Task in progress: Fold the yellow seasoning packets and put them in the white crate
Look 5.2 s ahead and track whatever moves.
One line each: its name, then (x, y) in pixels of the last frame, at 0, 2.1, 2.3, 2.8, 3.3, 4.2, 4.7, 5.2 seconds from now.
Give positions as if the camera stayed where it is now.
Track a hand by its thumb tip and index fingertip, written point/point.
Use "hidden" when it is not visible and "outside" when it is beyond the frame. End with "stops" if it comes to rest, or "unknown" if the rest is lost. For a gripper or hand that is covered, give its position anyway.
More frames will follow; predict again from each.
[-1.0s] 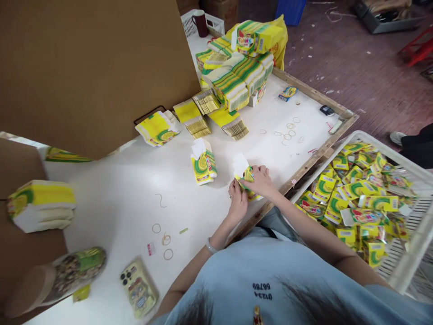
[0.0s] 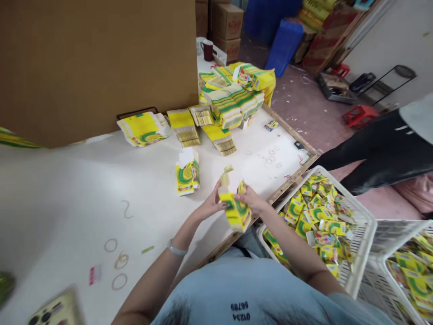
stack of flat yellow packets: (236, 208) (204, 229) (188, 234) (215, 243) (216, 245) (209, 242) (210, 241) (211, 239)
small stack of flat yellow packets: hidden (226, 219) (224, 207) (214, 212) stops
left hand: (230, 204)/(229, 179) (202, 216)/(202, 207) (192, 216)/(195, 207) (215, 228)/(229, 229) (223, 230)/(230, 227) (214, 230)/(225, 224) (216, 231)/(225, 228) (211, 220)/(218, 220)
right hand: (231, 194)/(228, 189) (237, 198)/(230, 191) (235, 190)/(228, 186) (227, 205)/(215, 188) (231, 223)/(221, 222) (224, 206)/(213, 185) (224, 212)/(220, 206) (230, 217)/(224, 217)

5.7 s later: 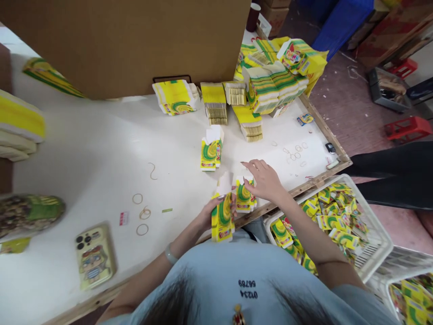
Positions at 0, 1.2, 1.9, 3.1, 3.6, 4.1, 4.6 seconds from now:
stack of flat yellow packets: (223, 215) (233, 219) (233, 214) (224, 219) (244, 189) (243, 185) (242, 183)
yellow seasoning packet: hidden hidden hidden hidden hidden (244, 183) (256, 192)
left hand: (223, 197)/(231, 201) (241, 210)/(241, 215) unknown
right hand: (245, 180)/(239, 165) (245, 195)/(244, 176) (252, 199)/(247, 193) (241, 206)/(231, 200) (245, 183)/(253, 169) (247, 180)/(255, 185) (262, 187)/(258, 185)

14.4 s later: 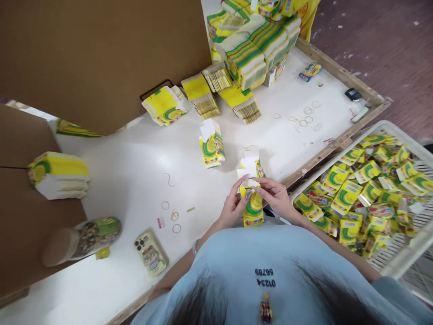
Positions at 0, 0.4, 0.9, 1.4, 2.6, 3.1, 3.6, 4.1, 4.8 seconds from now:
yellow seasoning packet: (252, 204) (255, 205) (257, 203) (268, 199) hidden hidden hidden hidden hidden
yellow seasoning packet: hidden hidden hidden hidden (258, 161) (255, 166) (270, 157) (250, 164) (258, 203)
left hand: (248, 196)/(246, 180) (244, 190)/(250, 182) (250, 191)/(249, 184) (255, 177)/(257, 167) (254, 136)/(251, 127) (255, 163)/(255, 170) (262, 177)/(257, 155) (250, 169)/(252, 158) (251, 194)/(253, 189)
right hand: (255, 189)/(252, 185) (258, 194)/(253, 189) (257, 202)/(249, 185) (282, 183)/(273, 180) (257, 149)/(257, 154) (263, 150)/(261, 153) (265, 155)/(258, 157) (260, 156)/(254, 158) (263, 186)/(260, 191)

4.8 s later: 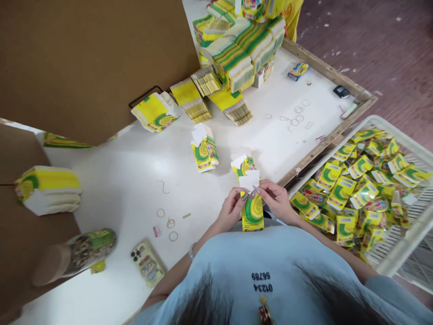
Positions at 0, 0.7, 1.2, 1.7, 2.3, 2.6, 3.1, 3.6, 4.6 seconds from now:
yellow seasoning packet: hidden hidden hidden hidden (247, 168) (246, 167) (259, 163) (246, 175) (252, 210)
left hand: (245, 198)/(248, 192) (244, 195)/(250, 183) (245, 194)/(249, 183) (243, 177)/(245, 164) (240, 145)/(246, 133) (239, 141)/(241, 121) (261, 184)/(249, 153) (244, 177)/(245, 167) (241, 195)/(250, 186)
right hand: (257, 190)/(255, 194) (252, 205)/(246, 192) (250, 209)/(244, 190) (266, 188)/(260, 185) (282, 165)/(286, 152) (241, 159)/(247, 147) (261, 159)/(253, 155) (254, 169)/(258, 162) (255, 209)/(248, 194)

